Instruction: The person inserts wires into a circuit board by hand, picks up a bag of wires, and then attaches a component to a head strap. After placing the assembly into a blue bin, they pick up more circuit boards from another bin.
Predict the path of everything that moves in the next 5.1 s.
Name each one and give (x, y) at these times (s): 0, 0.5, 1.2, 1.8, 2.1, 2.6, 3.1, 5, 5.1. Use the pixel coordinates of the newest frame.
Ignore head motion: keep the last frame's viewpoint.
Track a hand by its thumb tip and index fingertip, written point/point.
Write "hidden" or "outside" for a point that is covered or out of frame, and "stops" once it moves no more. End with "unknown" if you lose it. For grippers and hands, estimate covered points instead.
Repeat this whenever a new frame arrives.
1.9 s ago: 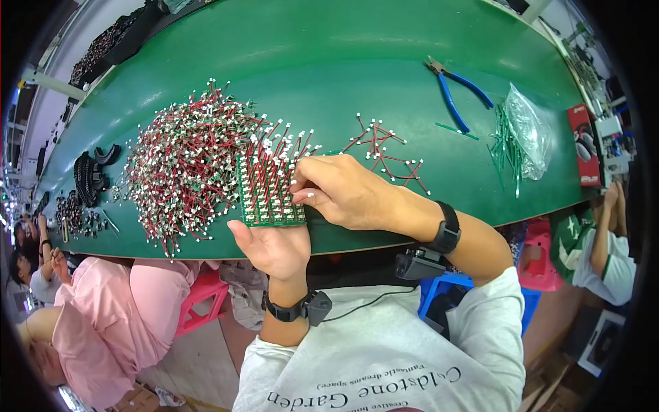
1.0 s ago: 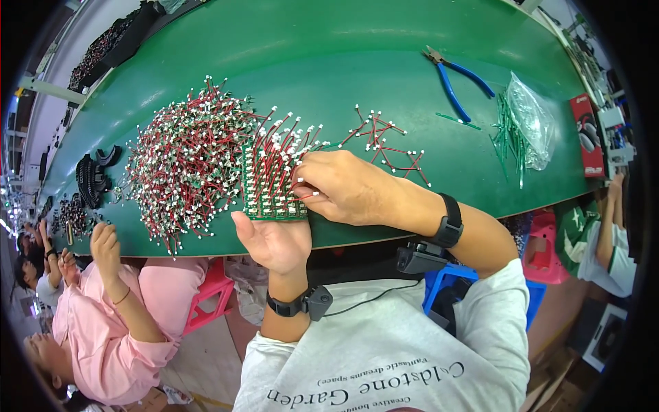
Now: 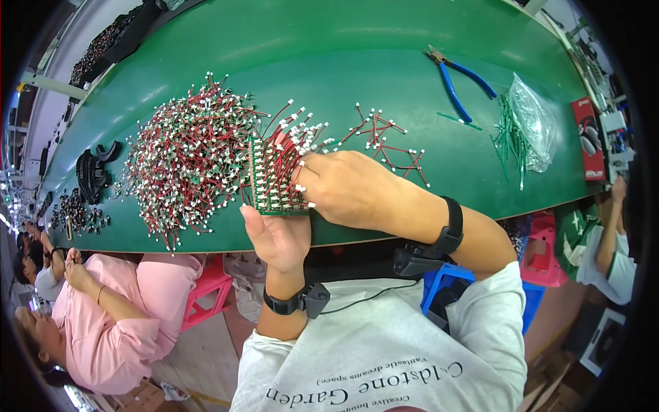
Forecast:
green circuit board panel: (278, 178) (278, 177) (266, 185) stops
red wire with white connectors: (352, 132) (352, 132) (339, 138) (299, 177) (299, 180) (304, 197) (309, 197) hidden hidden
red wire with white connectors: (361, 116) (361, 116) (361, 116) (361, 116) (361, 116) (361, 116) (361, 116) (342, 116) (343, 116)
left hand: (233, 210)/(269, 154) (231, 207)/(272, 151) (216, 211)/(245, 154) (216, 215)/(245, 155) (219, 219)/(246, 156) (225, 219)/(255, 159) (232, 216)/(259, 158) (222, 216)/(246, 159) (221, 216)/(245, 158)
right hand: (312, 194)/(310, 184) (313, 187)/(309, 178) (350, 137)/(347, 132) (309, 194)/(306, 187) (307, 197)/(303, 186) (311, 198)/(308, 188) (312, 198)/(312, 184) (351, 118)/(347, 112) (352, 118)/(348, 113)

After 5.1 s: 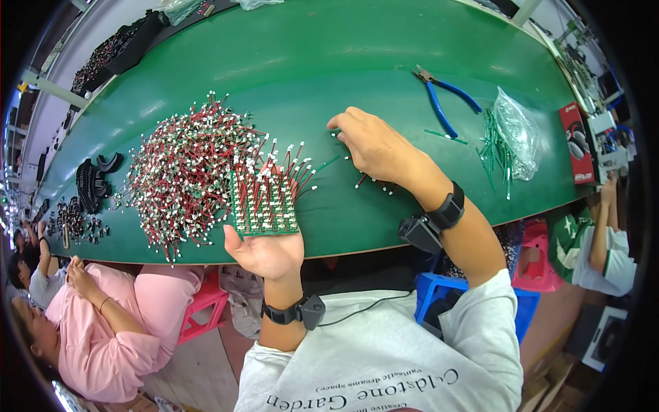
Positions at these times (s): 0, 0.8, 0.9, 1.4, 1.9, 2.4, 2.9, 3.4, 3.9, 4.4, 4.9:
red wire with white connectors: (336, 135) (312, 215) (309, 216) (299, 214) (295, 219) hidden hidden hidden hidden hidden hidden
red wire with white connectors: hidden hidden hidden hidden (363, 150) (351, 159) (354, 123) (296, 212) (295, 207) (299, 217) (296, 213)
right hand: (344, 137)/(341, 132) (309, 213)/(305, 207) (306, 211)/(305, 205) (306, 215)/(306, 209) (300, 214)/(300, 207) (355, 161)/(353, 154) (342, 124)/(340, 120) (308, 217)/(304, 210) (299, 216)/(299, 208) (307, 218)/(299, 209) (309, 208)/(302, 202)

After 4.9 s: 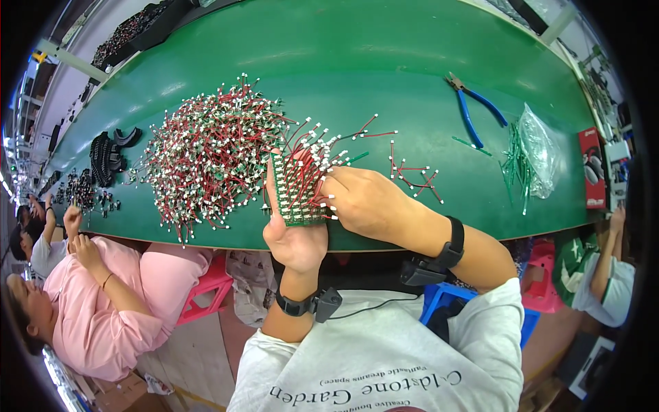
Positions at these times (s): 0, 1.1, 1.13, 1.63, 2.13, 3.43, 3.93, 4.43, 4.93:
red wire with white connectors: (347, 137) (347, 137) (347, 137) (345, 138) (359, 129) (361, 131) (321, 206) (317, 212) (316, 208)
right hand: (335, 201)/(329, 194) (326, 201)/(325, 191) (325, 200)/(325, 191) (362, 140)/(354, 129) (371, 122)/(367, 117) (368, 135)/(367, 129) (328, 211)/(326, 202) (329, 218)/(325, 209) (329, 208)/(320, 199)

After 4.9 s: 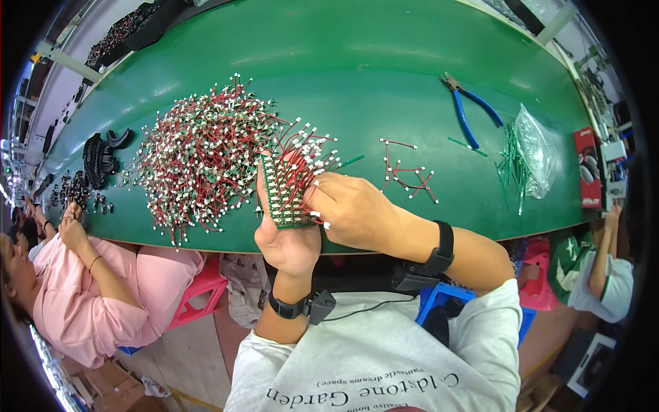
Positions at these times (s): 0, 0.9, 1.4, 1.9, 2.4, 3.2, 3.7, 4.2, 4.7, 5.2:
green circuit board panel: (286, 193) (280, 199) (280, 199) (278, 200) (285, 197) (280, 199) (272, 200) (270, 207) stops
red wire with white connectors: (322, 138) (338, 142) (329, 215) (309, 218) (314, 221) hidden hidden hidden hidden hidden
red wire with white connectors: (398, 143) (398, 143) (398, 143) (398, 143) (398, 143) (398, 143) (381, 135) (311, 226) (308, 222) (304, 226)
left hand: (253, 217)/(280, 170) (238, 223)/(261, 167) (240, 223)/(264, 166) (240, 230)/(264, 174) (254, 223)/(269, 168) (243, 223)/(260, 166) (217, 233)/(252, 163) (227, 239)/(257, 166) (228, 247)/(250, 171) (231, 247)/(260, 174)
right hand: (323, 211)/(313, 202) (350, 146)/(346, 136) (337, 213)/(329, 207) (318, 221)/(318, 214) (323, 227)/(326, 219) (340, 177)/(337, 170) (385, 136)/(387, 133) (326, 234)/(318, 230) (319, 230)/(315, 224) (314, 230)/(312, 224)

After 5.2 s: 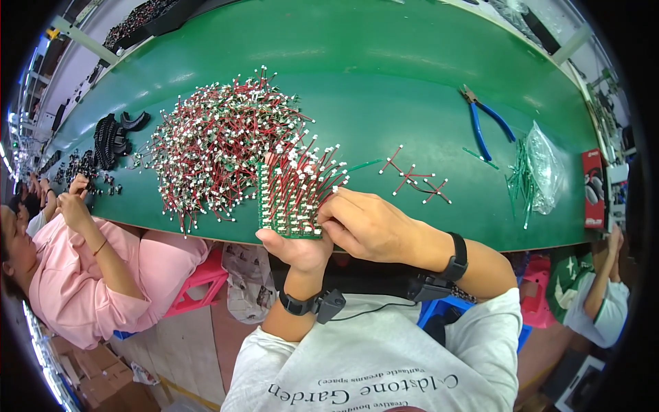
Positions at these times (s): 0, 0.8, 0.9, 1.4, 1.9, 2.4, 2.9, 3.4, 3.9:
red wire with white connectors: (390, 159) (390, 159) (390, 159) (387, 166) (397, 131) (356, 192) (335, 245) (324, 221) (332, 219)
left hand: (247, 236)/(280, 167) (261, 228)/(299, 169) (259, 228)/(296, 166) (253, 222)/(277, 164) (249, 224)/(279, 168) (248, 225)/(272, 162) (247, 222)/(274, 165) (261, 224)/(293, 169) unknown
right hand: (330, 227)/(329, 219) (335, 226)/(333, 218) (334, 228)/(335, 222) (385, 169)/(386, 165) (398, 141)/(385, 130) (355, 190)/(354, 187) (345, 246)/(343, 238) (334, 231)/(332, 222) (342, 230)/(338, 224)

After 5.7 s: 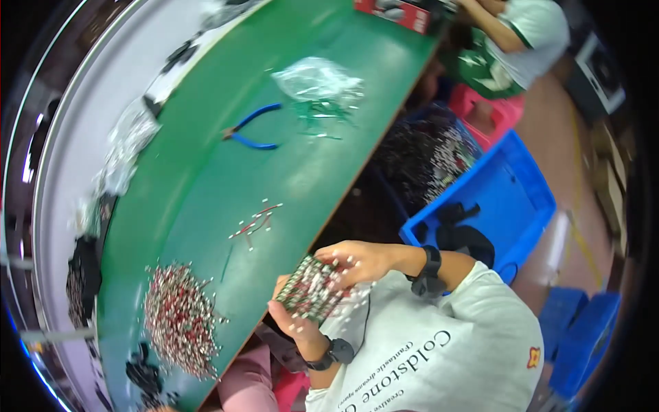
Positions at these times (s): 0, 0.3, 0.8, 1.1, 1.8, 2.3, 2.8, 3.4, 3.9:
green circuit board panel: (312, 289) (416, 174) hidden hidden hidden hidden hidden hidden hidden
large clear plastic bag of parts: (126, 146) (126, 146) (126, 146) (126, 146) (114, 143) (132, 136) (136, 140) stops
left hand: (260, 304)/(288, 277) (334, 278)/(337, 262) (305, 292)/(300, 276) (201, 314)/(192, 288) (113, 175)/(105, 179) (106, 158)/(104, 155) (130, 153)/(130, 154) (134, 146)/(136, 152) (137, 144)/(137, 152)
right hand: (325, 284)/(309, 273) (426, 171)/(423, 170) (433, 158)/(429, 157) (387, 153)/(382, 156) (316, 188)/(296, 167) (325, 193)/(304, 170) stops

